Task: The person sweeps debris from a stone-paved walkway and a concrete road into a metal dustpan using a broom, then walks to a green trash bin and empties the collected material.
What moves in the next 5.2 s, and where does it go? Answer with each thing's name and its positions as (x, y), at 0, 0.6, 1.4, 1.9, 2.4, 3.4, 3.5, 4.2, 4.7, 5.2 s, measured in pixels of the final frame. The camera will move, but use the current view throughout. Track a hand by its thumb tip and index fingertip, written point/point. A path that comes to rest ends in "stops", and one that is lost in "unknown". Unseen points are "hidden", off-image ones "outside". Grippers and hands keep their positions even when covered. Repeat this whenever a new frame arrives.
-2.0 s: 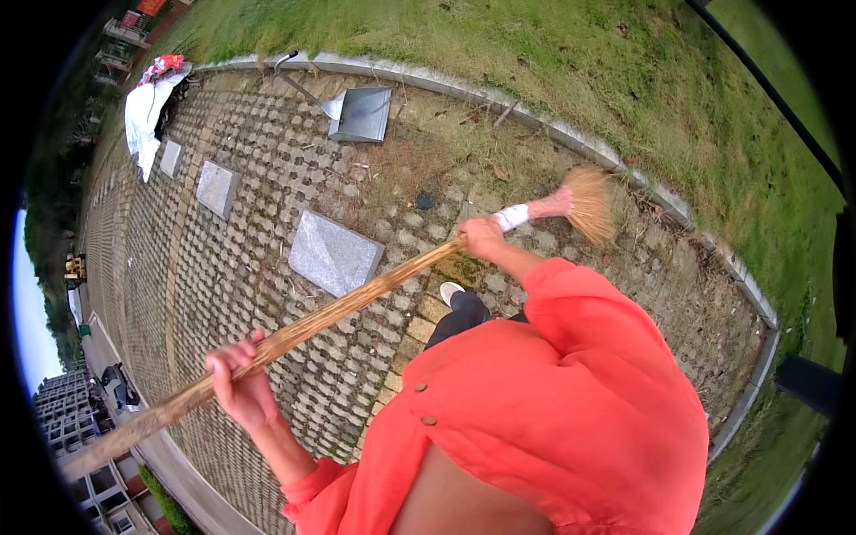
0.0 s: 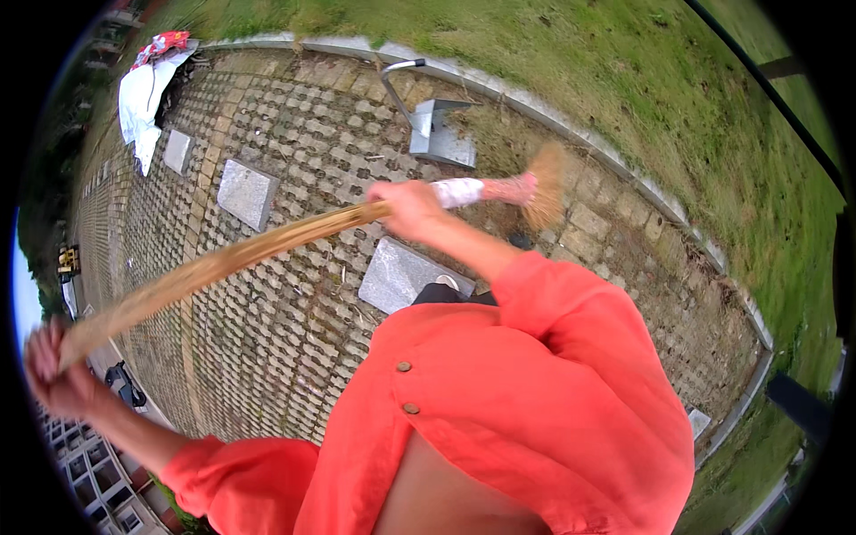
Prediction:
straw broom with wooden handle: (368, 211) (647, 143) (514, 178) (417, 109) (506, 187) (454, 139) (446, 133) (408, 188) (307, 139) (370, 136)
long-handled metal dustpan: (439, 131) (439, 131) (446, 136) (408, 109) (401, 112) (378, 102) (377, 101) (353, 109) (344, 116) (316, 98)
right hand: (385, 212)/(375, 202) (588, 146)/(589, 129) (515, 213)/(497, 216) (396, 151)/(422, 153) (482, 249)/(504, 253) (418, 161)/(443, 169) (409, 155)/(435, 163) (363, 230)/(388, 240) (282, 196)/(303, 192) (342, 161)/(362, 166)

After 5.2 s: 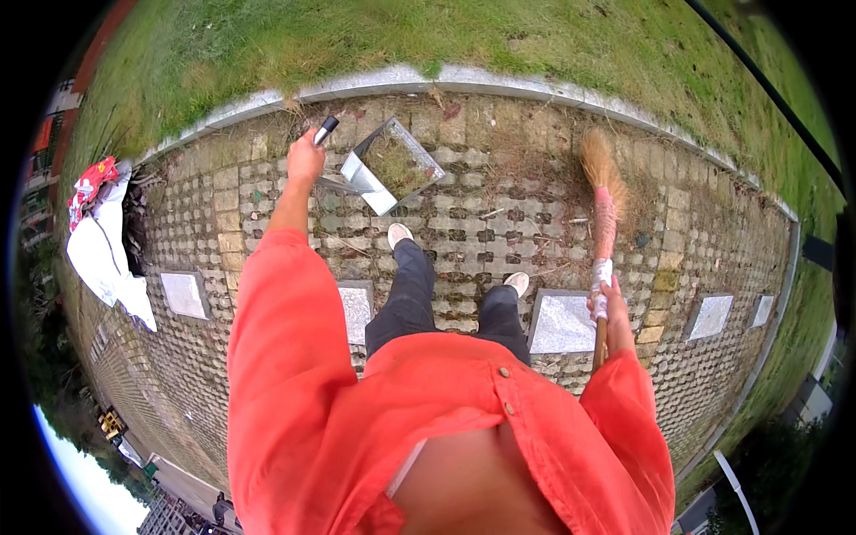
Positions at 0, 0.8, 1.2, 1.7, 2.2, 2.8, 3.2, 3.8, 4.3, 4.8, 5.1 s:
straw broom with wooden handle: (605, 238) (417, 169) (358, 173) (286, 207) (203, 168) (155, 213) (164, 292) (127, 231) (136, 219) (117, 231) (129, 226)
long-handled metal dustpan: (388, 167) (303, 170) (280, 207) (261, 257) (243, 252) (207, 269) (201, 324) (188, 335) (143, 303) (117, 265) (111, 248)
left hand: (319, 146)/(318, 131) (271, 170)/(272, 160) (251, 226)/(246, 217) (242, 277)/(238, 272) (245, 281)/(244, 284) (222, 337)/(224, 339) (219, 378)/(223, 380) (196, 396)/(198, 396) (137, 358)/(139, 358) (109, 298)/(110, 297) (104, 265)/(104, 263)
right hand: (600, 281)/(607, 273) (449, 229)/(463, 213) (467, 200)/(462, 183) (344, 192)/(348, 180) (225, 156)/(227, 145) (159, 156)/(168, 159) (165, 252)/(172, 251) (128, 213)/(135, 214) (141, 209)/(144, 218) (118, 239)/(123, 242) (124, 257)/(133, 252)

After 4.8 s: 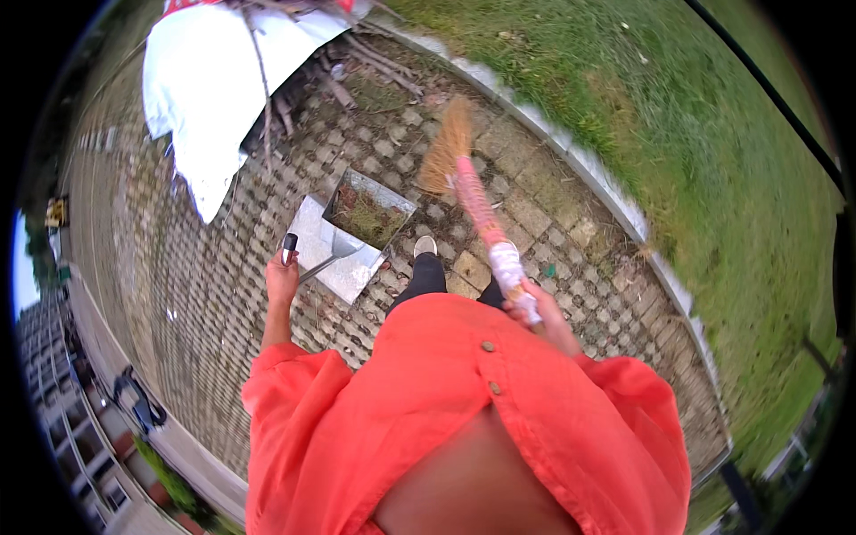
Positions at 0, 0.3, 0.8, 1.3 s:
straw broom with wooden handle: (481, 217) (532, 259) (624, 329) (551, 234)
long-handled metal dustpan: (364, 217) (376, 177) (487, 137) (497, 125)
left hand: (294, 255)/(295, 253) (323, 184)/(324, 180) (440, 101)/(448, 96) (478, 90)/(484, 86)
right hand: (527, 280)/(517, 281) (535, 332)/(536, 324) (598, 378)/(609, 369) (544, 346)/(556, 321)

